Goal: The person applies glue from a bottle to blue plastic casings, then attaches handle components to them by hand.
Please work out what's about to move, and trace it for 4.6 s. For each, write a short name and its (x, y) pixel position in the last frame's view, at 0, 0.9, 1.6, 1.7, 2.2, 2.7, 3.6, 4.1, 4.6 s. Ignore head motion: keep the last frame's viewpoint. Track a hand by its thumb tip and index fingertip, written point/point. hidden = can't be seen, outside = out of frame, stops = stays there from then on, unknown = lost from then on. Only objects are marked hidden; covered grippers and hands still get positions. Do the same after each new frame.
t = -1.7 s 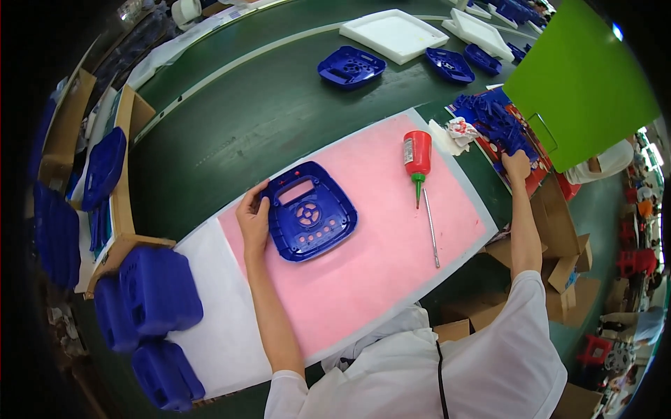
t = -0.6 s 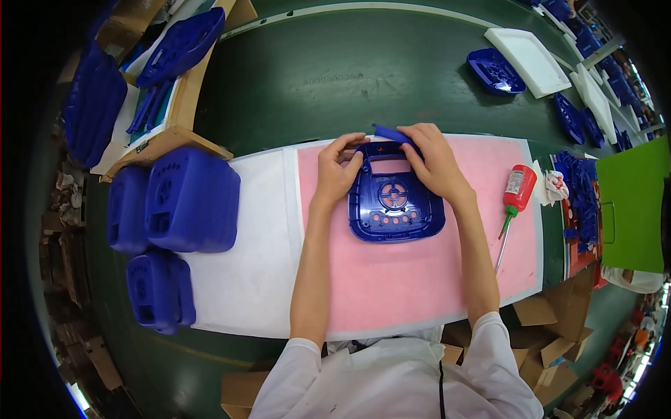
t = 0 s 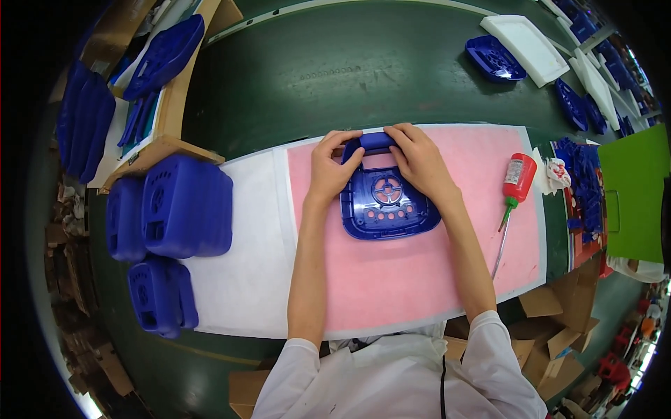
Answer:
blue plastic casing: (389, 190) (394, 190) (380, 195) (377, 151) (432, 70) stops
blue plastic casing: (166, 203) (166, 203) (166, 203) (166, 203) (171, 203) (120, 224) (389, 207) (385, 206) (385, 203)
red glue bottle with green nozzle: (518, 180) (518, 180) (518, 180) (518, 180) (516, 180) (511, 169) (490, 136) (452, 148) (442, 154)
blue plastic handle piece: (374, 140) (380, 142) (390, 152) (423, 144) (416, 86) stops
left hand: (363, 151)/(361, 132) (364, 153)/(362, 138) (336, 140)/(333, 123) (280, 137)/(280, 123) (176, 257)/(160, 230) (91, 278)/(87, 251) (351, 168)/(354, 150) (349, 170)/(349, 164) (346, 168)/(346, 159)
right hand: (396, 147)/(390, 128) (397, 151)/(389, 132) (398, 147)/(403, 132) (414, 131)/(427, 126) (518, 161)/(533, 179) (512, 152)/(510, 178) (484, 122)/(485, 132) (442, 157)/(455, 125) (428, 165)/(438, 133)

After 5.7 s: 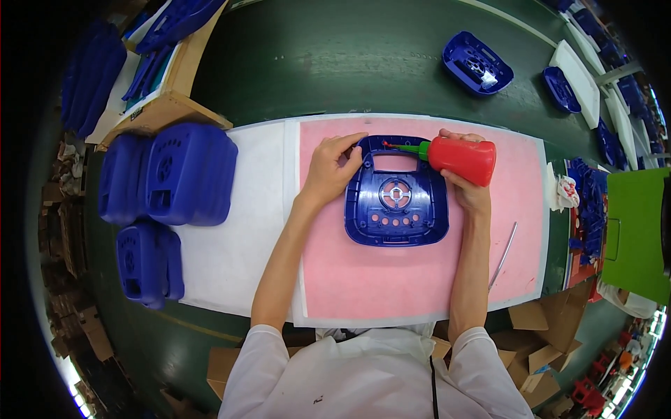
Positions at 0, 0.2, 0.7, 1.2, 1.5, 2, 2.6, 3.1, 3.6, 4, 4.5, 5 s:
red glue bottle with green nozzle: (459, 159) (454, 158) (456, 154) (519, 163) (489, 157) (481, 157) (463, 151) (557, 171) (524, 200) stops
blue plastic handle piece: hidden hidden hidden hidden hidden hidden hidden hidden hidden hidden (571, 189) (396, 137)
left hand: (361, 150)/(364, 136) (362, 155)/(366, 137) (360, 154)/(364, 136) (361, 154)/(364, 137) (359, 155)/(363, 137) (359, 154)/(362, 137) (361, 154)/(364, 137) (360, 154)/(362, 137) (346, 151)/(350, 136) (344, 148)/(350, 133) (348, 152)/(351, 137) (365, 155)/(368, 138)
right hand: (438, 175)/(464, 137) (433, 175)/(456, 134) (430, 171)/(453, 131) (526, 182)/(518, 143) (470, 164)/(493, 136) (458, 166)/(483, 135) (435, 170)/(452, 128) (569, 182)/(554, 143) (526, 182)/(525, 198) (576, 233)/(576, 246) (582, 188)/(566, 187) (407, 150)/(402, 124)

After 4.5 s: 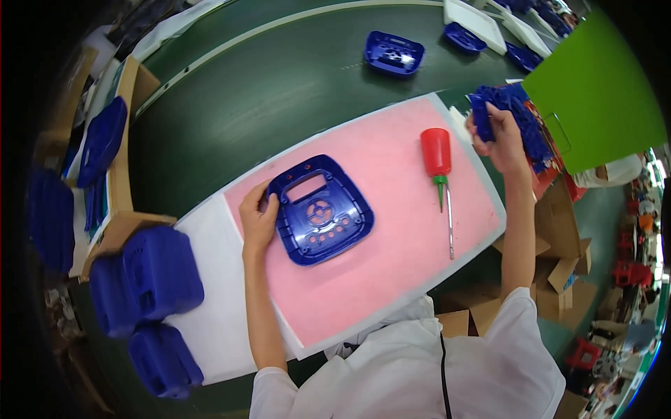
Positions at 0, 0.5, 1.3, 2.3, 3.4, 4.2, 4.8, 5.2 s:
blue plastic casing: (320, 211) (322, 210) (319, 211) (317, 209) (316, 211) (304, 70) stops
blue plastic casing: (150, 272) (150, 272) (150, 272) (150, 272) (150, 272) (150, 272) (147, 276) (266, 252)
red glue bottle with green nozzle: (436, 155) (436, 155) (436, 155) (436, 155) (436, 155) (436, 155) (425, 149) (399, 103)
blue plastic handle piece: (481, 117) (291, 168) (285, 178) (286, 174) (293, 173) (318, 94) stops
left hand: (273, 196)/(270, 182) (285, 191)/(282, 176) (284, 192)/(281, 177) (284, 190)/(278, 170) (295, 184)/(286, 169) (161, 311)/(147, 294) (161, 331)/(152, 312) (202, 237)/(196, 221)
right hand: (488, 110)/(473, 118) (312, 170)/(296, 152) (313, 174)/(300, 164) (314, 174)/(299, 163) (308, 176)/(297, 138) (355, 126)/(380, 140) (414, 151)/(440, 154) (405, 99)/(388, 110)

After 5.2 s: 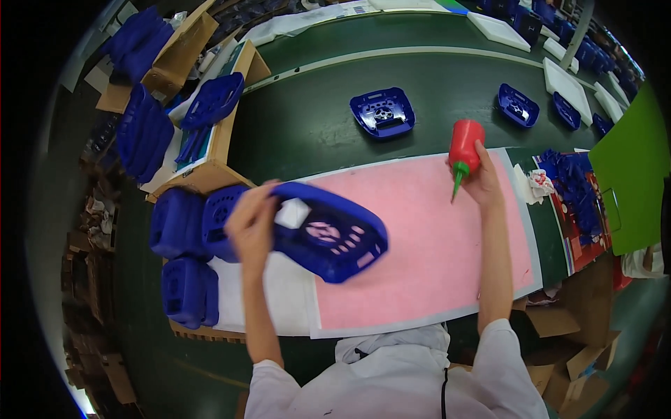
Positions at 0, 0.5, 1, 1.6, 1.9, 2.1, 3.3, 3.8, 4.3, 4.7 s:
blue plastic casing: (325, 231) (388, 210) (385, 203) (388, 206) stops
red glue bottle with green nozzle: (465, 149) (457, 160) (428, 163) (422, 164) (420, 164) (419, 164) (469, 158) (447, 160) (435, 162) (436, 163)
left hand: (281, 200)/(280, 188) (348, 161)/(342, 154) (350, 184)/(349, 168) (352, 195)/(354, 171) (352, 194)/(354, 172) (352, 193)/(354, 172) (352, 192)/(353, 170) (353, 191)/(352, 169) stops
right hand: (471, 147)/(458, 154) (455, 164)/(450, 147) (414, 173)/(426, 153) (410, 174)/(422, 153) (408, 175)/(421, 153) (407, 175)/(421, 153) (484, 169)/(467, 148) (440, 168)/(453, 151) (425, 175)/(439, 153) (425, 177)/(439, 154)

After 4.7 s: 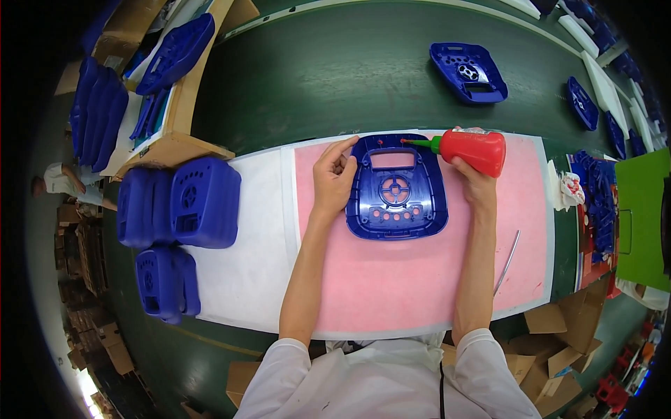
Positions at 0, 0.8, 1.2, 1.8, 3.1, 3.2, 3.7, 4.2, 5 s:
blue plastic casing: (396, 188) (396, 188) (396, 188) (396, 188) (396, 188) (396, 188) (396, 188) (404, 199) (402, 201)
red glue bottle with green nozzle: (471, 150) (466, 132) (546, 162) (519, 215) stops
blue plastic handle piece: hidden hidden hidden hidden (565, 176) (514, 160) (391, 148) stops
left hand: (355, 159)/(357, 139) (358, 160)/(358, 140) (354, 160)/(354, 140) (356, 157)/(356, 144) (361, 163)/(356, 141) (366, 164)/(355, 133) (382, 158)/(377, 137) (379, 160)/(378, 139) (381, 160)/(378, 143)
right hand: (449, 159)/(469, 131) (449, 142)/(468, 118) (560, 162)/(538, 143) (555, 200)/(555, 195) (576, 188)/(580, 178) (528, 173)/(534, 162) (411, 149)/(416, 133) (411, 159)/(407, 146) (413, 160)/(410, 146)

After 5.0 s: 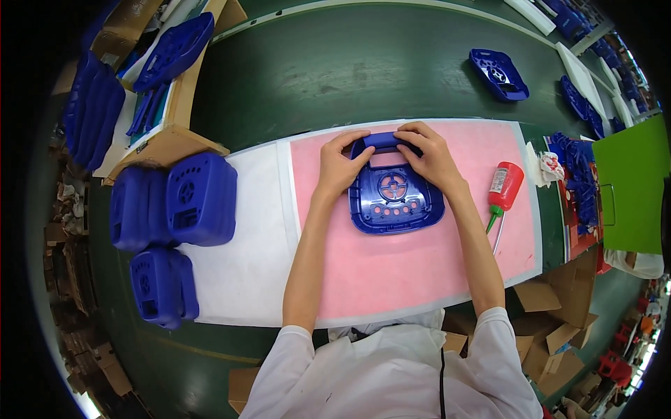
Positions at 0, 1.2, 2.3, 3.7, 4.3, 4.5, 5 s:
blue plastic casing: (394, 185) (392, 187) (436, 61) stops
blue plastic casing: (193, 198) (193, 198) (197, 199) (355, 177) (380, 185) stops
red glue bottle with green nozzle: (504, 188) (504, 188) (501, 192) (444, 134) (419, 144) stops
blue plastic handle piece: (382, 140) (385, 143) (420, 76) stops
left hand: (372, 149)/(368, 134) (370, 148)/(367, 130) (195, 243)/(192, 221) (315, 179)/(308, 150) (335, 169)/(330, 148) (342, 175)/(332, 147) (340, 176)/(335, 147)
right hand: (402, 147)/(399, 134) (406, 145)/(397, 116) (505, 149)/(522, 162) (441, 145)/(438, 118) (410, 157)/(419, 126) stops

